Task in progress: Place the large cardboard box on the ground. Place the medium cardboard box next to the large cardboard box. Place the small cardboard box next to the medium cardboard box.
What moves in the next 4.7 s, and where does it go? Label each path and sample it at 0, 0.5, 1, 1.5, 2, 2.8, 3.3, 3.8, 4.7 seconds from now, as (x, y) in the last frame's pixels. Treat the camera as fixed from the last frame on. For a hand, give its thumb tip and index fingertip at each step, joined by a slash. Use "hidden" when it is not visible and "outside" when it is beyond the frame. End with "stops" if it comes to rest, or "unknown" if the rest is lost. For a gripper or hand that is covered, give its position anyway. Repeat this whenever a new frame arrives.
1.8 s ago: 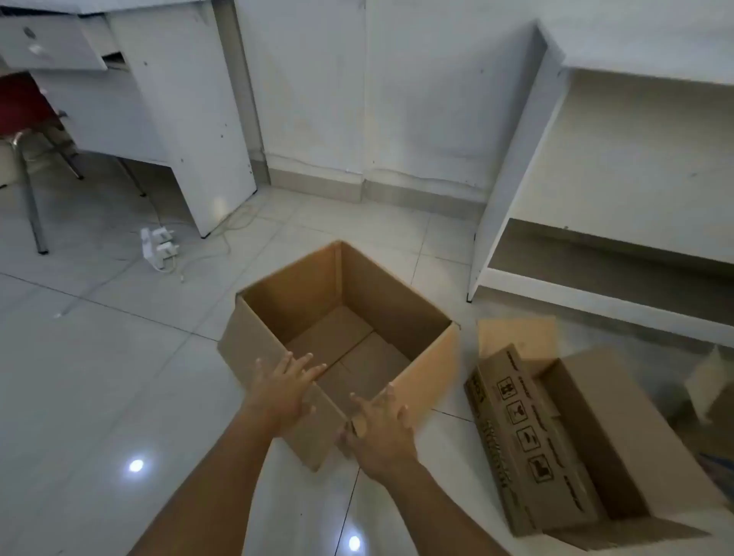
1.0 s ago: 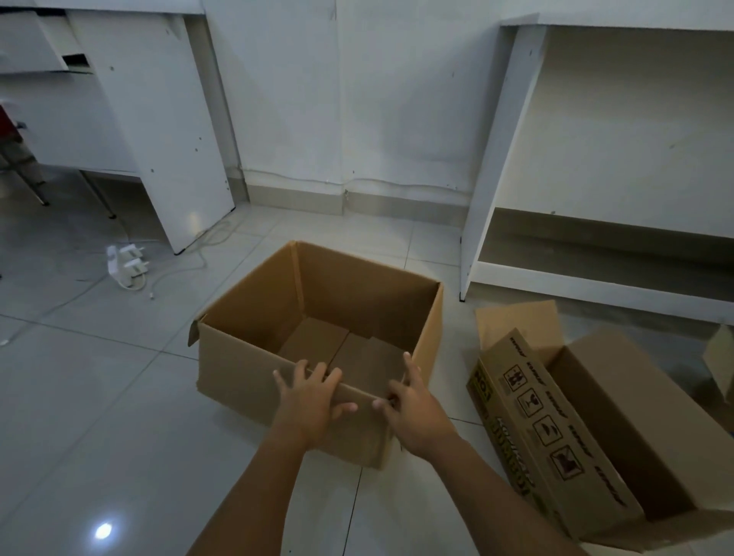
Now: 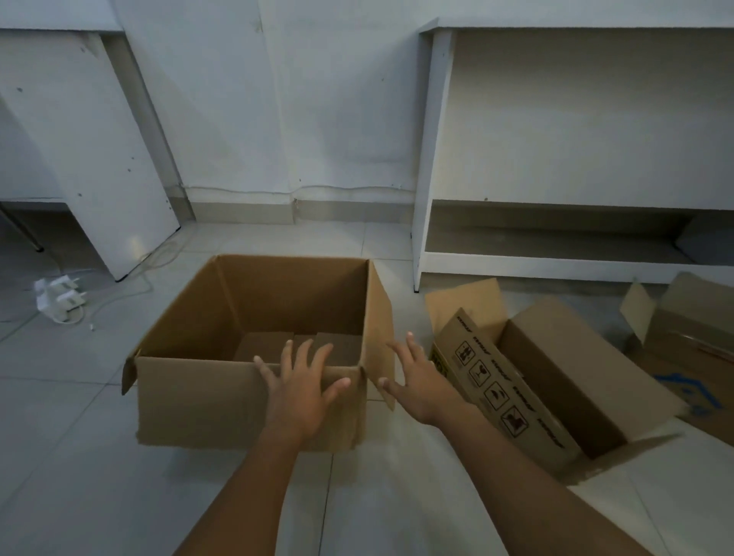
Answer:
medium Kopikap cardboard box: (541, 384) (541, 384) (545, 395) (533, 408) (530, 400) (501, 387) (499, 375) stops
small Yumi cardboard box: (686, 350) (686, 350) (686, 350) (686, 350) (686, 350) (686, 350) (686, 350) outside outside
left hand: (346, 373)/(329, 340) (491, 400)/(495, 359) (514, 423)/(545, 394) (499, 393)/(517, 382) (471, 406)/(482, 394) (486, 473)/(497, 424) (582, 429)/(559, 379) (731, 382)/outside (726, 391)/(727, 383)
right hand: (379, 376)/(388, 337) (541, 432)/(560, 380) (555, 453)/(543, 416) (588, 458)/(577, 451) (652, 437)/(643, 435) (629, 479)/(610, 431) (674, 432)/(657, 401) outside outside

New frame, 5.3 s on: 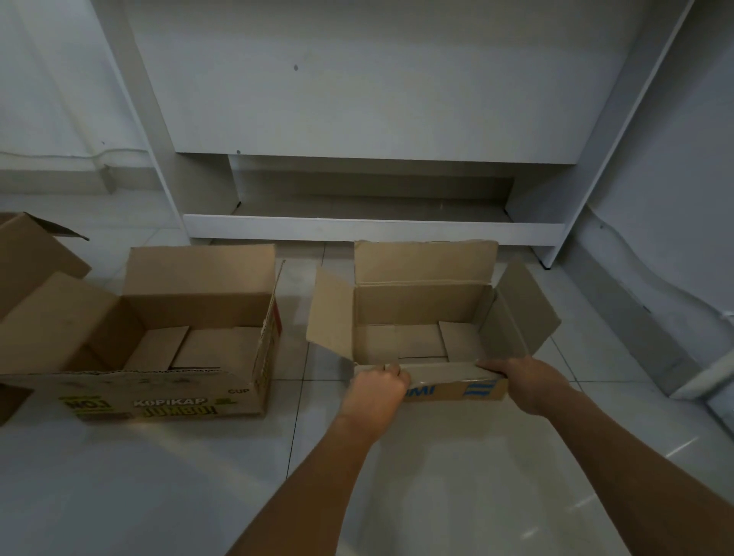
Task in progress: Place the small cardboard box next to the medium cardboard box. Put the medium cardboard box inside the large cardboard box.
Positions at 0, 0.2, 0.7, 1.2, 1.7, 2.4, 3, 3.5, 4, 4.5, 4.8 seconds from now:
medium Kopikap cardboard box: (166, 342) (166, 342) (166, 342) (166, 342) (171, 337) (161, 286) outside outside outside outside outside
small Yumi cardboard box: (427, 327) (426, 326) (428, 327) (439, 349) stops
left hand: (381, 384)/(393, 373) (377, 387)/(390, 375) (394, 380)/(385, 362) (198, 322)/(212, 303) (14, 326)/(7, 313) outside outside outside outside outside outside
right hand: (508, 377)/(473, 358) (510, 381)/(473, 360) (447, 378)/(442, 340) (259, 315)/(283, 288) (242, 329)/(263, 322) (234, 276)/(247, 267) outside outside outside outside outside

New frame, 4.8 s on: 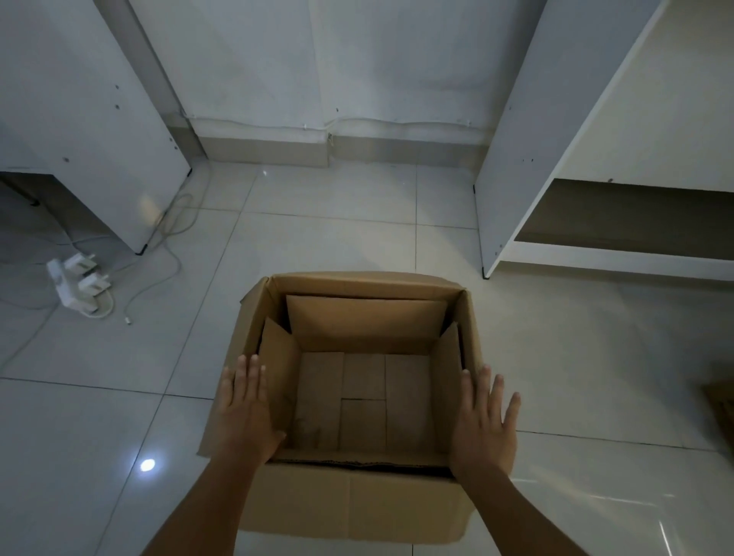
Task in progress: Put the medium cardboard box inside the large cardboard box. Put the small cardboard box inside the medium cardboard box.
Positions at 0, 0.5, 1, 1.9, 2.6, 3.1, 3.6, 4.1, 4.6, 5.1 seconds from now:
small Yumi cardboard box: (723, 413) (723, 413) (723, 413) (723, 413) outside outside outside outside (575, 365) (371, 352)
left hand: (289, 419)/(262, 357) (510, 410)/(509, 347) outside outside outside outside outside outside (480, 372)/(466, 231) (162, 329)/(186, 244)
right hand: (457, 415)/(471, 366) (611, 428)/(621, 370) outside outside outside outside outside outside outside (573, 377)/(564, 291)

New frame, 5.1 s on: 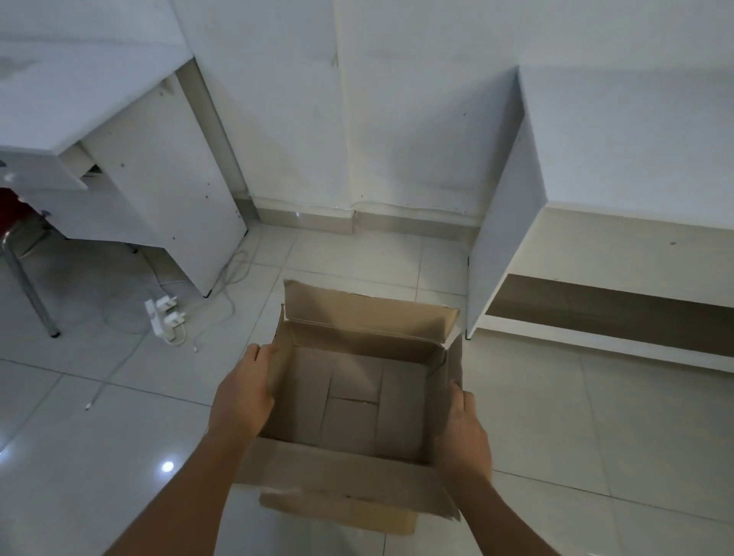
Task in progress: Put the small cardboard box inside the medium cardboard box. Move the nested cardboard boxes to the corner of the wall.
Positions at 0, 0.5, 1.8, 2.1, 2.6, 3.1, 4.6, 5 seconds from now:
large plain cardboard box: (338, 510) (338, 510) (338, 510) (348, 438) (355, 410) (364, 386) (358, 367) (374, 366)
medium Kopikap cardboard box: (301, 379) (301, 379) (301, 379) (292, 366) hidden hidden hidden hidden
small Yumi cardboard box: (358, 399) (357, 396) (359, 418) (358, 418) (365, 387) (371, 351) (365, 332) (384, 329)
left hand: (259, 385)/(271, 345) (274, 381)/(282, 363) (289, 419)/(297, 384) (281, 429)/(284, 387) (294, 393)/(295, 352) (304, 360)/(303, 328) (353, 360)/(319, 346) (353, 365)/(332, 334)
right hand: (449, 427)/(454, 381) (433, 420)/(436, 383) (413, 437)/(420, 407) (424, 448)/(430, 407) (431, 412)/(437, 377) (436, 364)/(436, 339) (383, 369)/(397, 352) (422, 364)/(430, 343)

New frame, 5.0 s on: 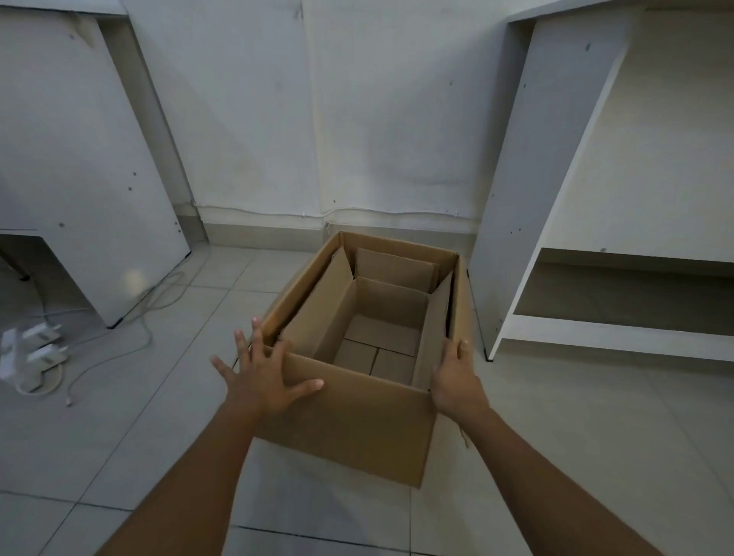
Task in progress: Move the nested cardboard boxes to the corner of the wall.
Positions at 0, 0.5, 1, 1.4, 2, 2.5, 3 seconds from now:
large plain cardboard box: (361, 358) (402, 323) (409, 286) (416, 255) (424, 239) stops
medium Kopikap cardboard box: hidden hidden (354, 253) (374, 224) (386, 211) stops
small Yumi cardboard box: (373, 321) (404, 295) (411, 260) (420, 234) (429, 219) stops
left hand: (324, 381)/(288, 336) (378, 349)/(337, 327) (380, 299)/(360, 290) (392, 267)/(378, 262) (407, 248)/(396, 244) (411, 249)/(401, 245) (411, 247)/(401, 238)
right hand: (442, 372)/(448, 338) (429, 351)/(467, 322) (433, 309)/(474, 279) (443, 273)/(483, 248) (458, 252)/(488, 228) stops

